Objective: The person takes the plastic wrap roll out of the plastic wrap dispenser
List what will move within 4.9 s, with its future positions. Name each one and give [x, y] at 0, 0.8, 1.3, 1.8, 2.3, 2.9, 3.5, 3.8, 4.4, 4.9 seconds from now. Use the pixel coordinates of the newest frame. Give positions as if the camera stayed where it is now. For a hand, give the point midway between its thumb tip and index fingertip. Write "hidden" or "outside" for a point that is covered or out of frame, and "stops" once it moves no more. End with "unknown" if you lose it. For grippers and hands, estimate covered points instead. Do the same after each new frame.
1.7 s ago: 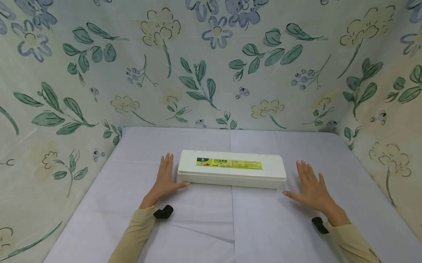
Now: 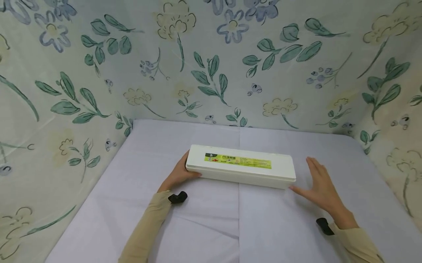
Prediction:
right hand: [303, 173] [293, 167] [287, 165] [280, 163] [272, 163] [261, 162] [255, 161] [252, 161] [245, 161] [238, 163]

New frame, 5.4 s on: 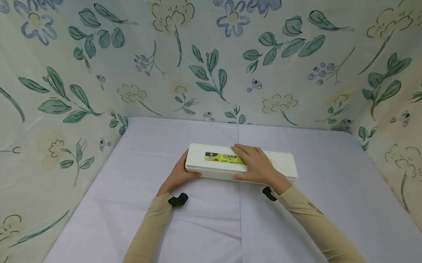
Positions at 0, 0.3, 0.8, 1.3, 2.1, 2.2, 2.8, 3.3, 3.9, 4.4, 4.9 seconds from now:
white dispenser lid with yellow-green label: [241, 159] [241, 159] [242, 159] [242, 160] [248, 158] [250, 158] [264, 158] [277, 160] [284, 160] [290, 160] [294, 160]
right hand: [235, 162] [235, 162] [235, 162] [235, 163] [241, 160] [243, 159] [257, 159] [269, 160] [277, 160] [282, 159] [287, 157]

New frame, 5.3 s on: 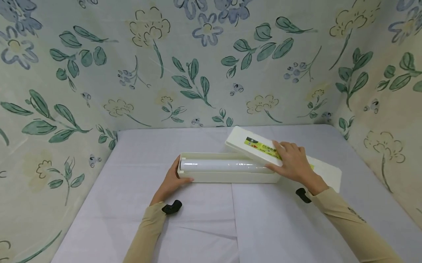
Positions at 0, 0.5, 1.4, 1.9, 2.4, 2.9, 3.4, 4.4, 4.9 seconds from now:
white dispenser lid with yellow-green label: [282, 156] [289, 155] [296, 154] [299, 153] [304, 153] [308, 155] [315, 157] [325, 161] [330, 165]
right hand: [274, 154] [281, 152] [287, 150] [291, 148] [297, 148] [301, 150] [308, 151] [319, 157] [323, 161]

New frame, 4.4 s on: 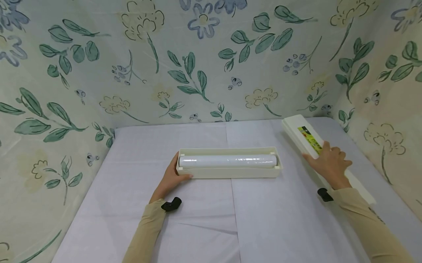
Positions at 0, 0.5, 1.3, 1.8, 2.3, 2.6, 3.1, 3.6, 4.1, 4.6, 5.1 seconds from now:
white dispenser lid with yellow-green label: [324, 156] [330, 159] [335, 163] [338, 166] [340, 167] stops
right hand: [319, 151] [323, 155] [329, 158] [333, 159] [334, 161] [335, 162] [336, 163] [335, 163] [335, 160] [335, 157] [337, 155]

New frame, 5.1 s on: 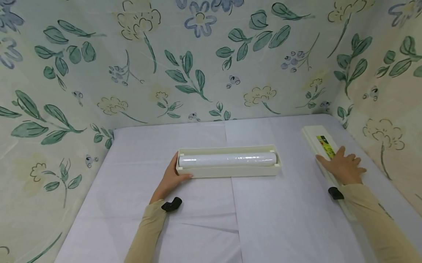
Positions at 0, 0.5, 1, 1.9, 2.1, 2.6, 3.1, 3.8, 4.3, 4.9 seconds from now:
right hand: [336, 152] [332, 148] [326, 148] [319, 147] [319, 147] [315, 147] [310, 146] [304, 146] [300, 145] [297, 143]

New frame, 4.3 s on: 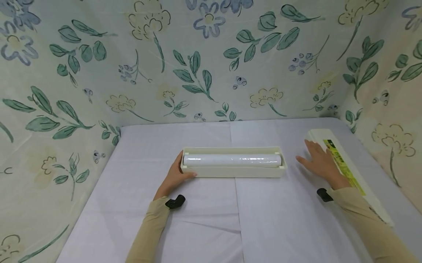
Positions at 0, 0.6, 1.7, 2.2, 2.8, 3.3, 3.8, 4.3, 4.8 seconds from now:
right hand: [306, 147] [303, 146] [292, 144] [289, 144] [285, 144] unknown

